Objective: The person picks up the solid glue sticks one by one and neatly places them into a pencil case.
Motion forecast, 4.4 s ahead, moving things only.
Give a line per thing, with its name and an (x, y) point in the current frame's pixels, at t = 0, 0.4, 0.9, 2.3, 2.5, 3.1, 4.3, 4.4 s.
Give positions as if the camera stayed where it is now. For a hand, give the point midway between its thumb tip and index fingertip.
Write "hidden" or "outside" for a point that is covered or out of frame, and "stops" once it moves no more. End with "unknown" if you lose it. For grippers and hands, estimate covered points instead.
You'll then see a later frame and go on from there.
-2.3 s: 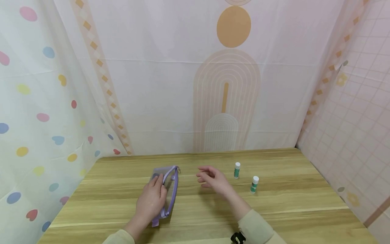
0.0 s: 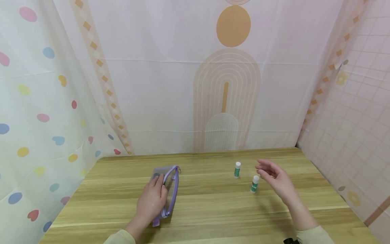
green glue stick with white cap: (255, 184) (255, 184) (255, 184) (255, 185) (255, 185) (248, 186) (226, 186) (225, 186)
right hand: (249, 165) (251, 169) (250, 173) (243, 179) (243, 178) (237, 177) (216, 176) (215, 176)

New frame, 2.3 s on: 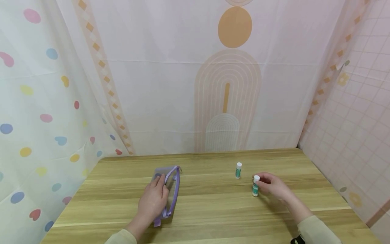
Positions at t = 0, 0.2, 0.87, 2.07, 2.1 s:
green glue stick with white cap: (256, 186) (256, 185) (249, 186) (227, 186) (227, 186)
right hand: (244, 179) (244, 178) (239, 178) (217, 177) (216, 177)

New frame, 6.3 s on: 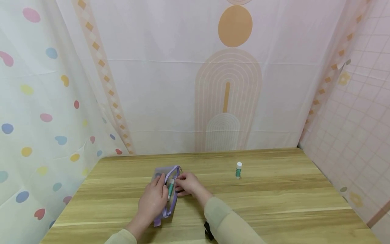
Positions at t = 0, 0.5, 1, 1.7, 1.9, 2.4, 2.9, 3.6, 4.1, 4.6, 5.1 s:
right hand: (167, 180) (172, 178) (176, 177) (183, 176) (185, 175) (192, 172) (198, 172) (208, 171) (220, 166) (232, 160) (236, 159)

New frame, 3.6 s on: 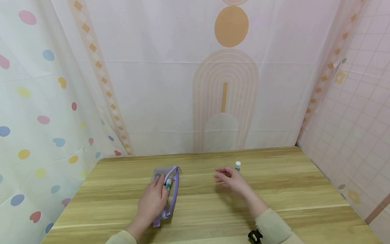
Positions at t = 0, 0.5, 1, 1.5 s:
right hand: (207, 171) (219, 165) (231, 160) (234, 158)

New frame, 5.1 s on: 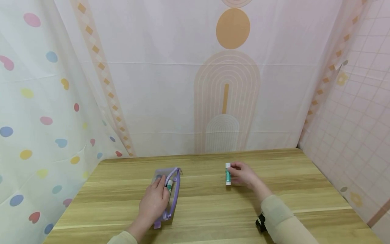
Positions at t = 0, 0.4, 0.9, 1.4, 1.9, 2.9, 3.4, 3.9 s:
green glue stick with white cap: (228, 174) (222, 174) (212, 176) (202, 179) (193, 184) (179, 188) (173, 191) (172, 192)
right hand: (219, 168) (212, 168) (203, 170) (194, 173) (183, 177) (169, 181) (168, 184) (167, 186)

